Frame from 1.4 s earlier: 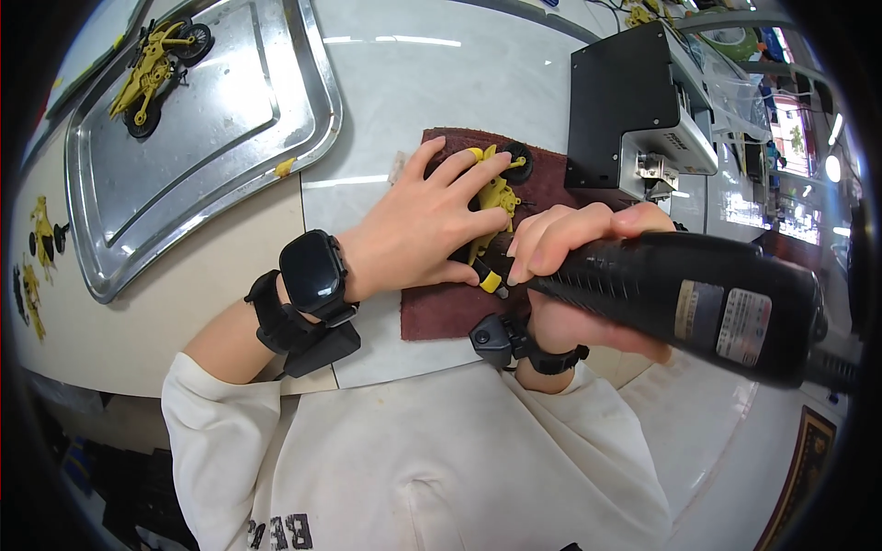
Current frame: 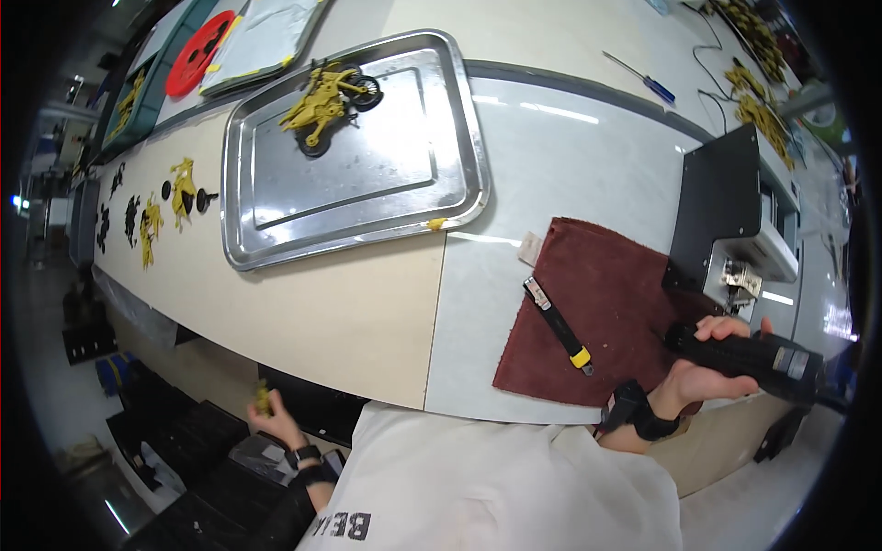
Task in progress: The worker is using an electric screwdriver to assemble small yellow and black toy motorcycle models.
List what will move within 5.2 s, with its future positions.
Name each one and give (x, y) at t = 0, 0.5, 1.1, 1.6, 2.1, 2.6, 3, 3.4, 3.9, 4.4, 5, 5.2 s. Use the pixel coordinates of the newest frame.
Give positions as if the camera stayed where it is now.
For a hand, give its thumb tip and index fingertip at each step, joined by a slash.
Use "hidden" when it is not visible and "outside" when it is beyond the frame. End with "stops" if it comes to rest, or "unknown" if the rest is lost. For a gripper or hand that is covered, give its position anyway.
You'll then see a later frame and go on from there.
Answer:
black electric screwdriver: (747, 358) (748, 354) (746, 359) (748, 359) (748, 362) (781, 405) (814, 323) (783, 384) (709, 429) (707, 415) (706, 409) (722, 428)
yellow and black toy motorcycle: (325, 96) (325, 96) (532, 233) (614, 303) (611, 308) (594, 304) stops
left hand: (269, 391)/(252, 397) (245, 151)/(231, 124) (520, 265)/(505, 234) (574, 364)/(613, 279) (569, 334)/(632, 275) (562, 340)/(608, 270) (567, 343)/(608, 272) (567, 359)/(593, 311) (560, 352)/(584, 315) stops
right hand: (757, 395)/(763, 313) (756, 390)/(760, 307) (755, 395)/(760, 313) (758, 397)/(760, 312) (759, 397)/(759, 314) (789, 454)/(815, 359) (841, 366)/(835, 282) (796, 451)/(819, 341) (710, 492)/(757, 365) (706, 471)/(744, 344) (669, 482)/(721, 344) (719, 515)/(787, 382)

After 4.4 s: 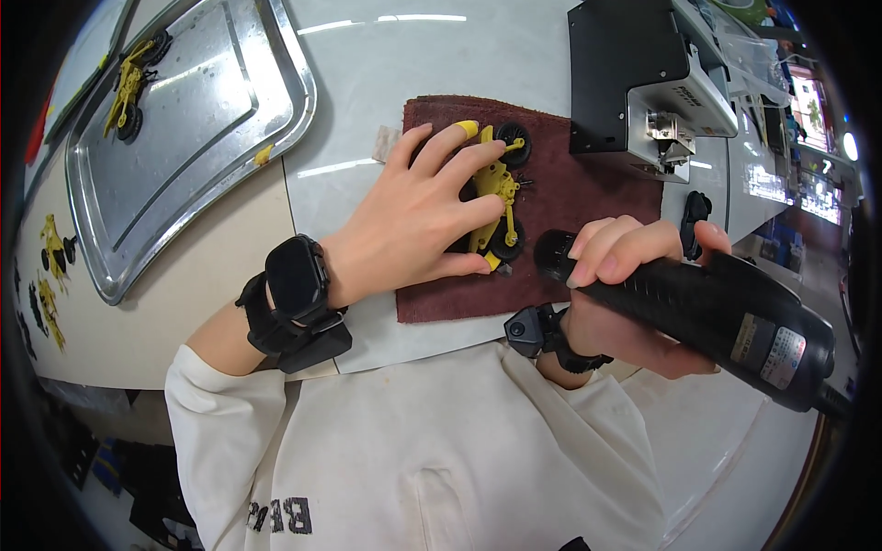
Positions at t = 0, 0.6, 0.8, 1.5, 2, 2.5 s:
black electric screwdriver: (693, 310) (692, 304) (713, 321) (739, 283) (678, 331) (663, 313)
left hand: (475, 264)/(489, 214) (476, 264)/(492, 211) (472, 265)/(486, 210) (477, 256)/(497, 205) (473, 249)/(495, 203) (471, 245)/(491, 207)
right hand: (708, 382)/(722, 211) (662, 401)/(697, 212) (734, 426)/(789, 259) (783, 357)/(788, 219) (708, 426)/(742, 229) (706, 426)/(735, 227)

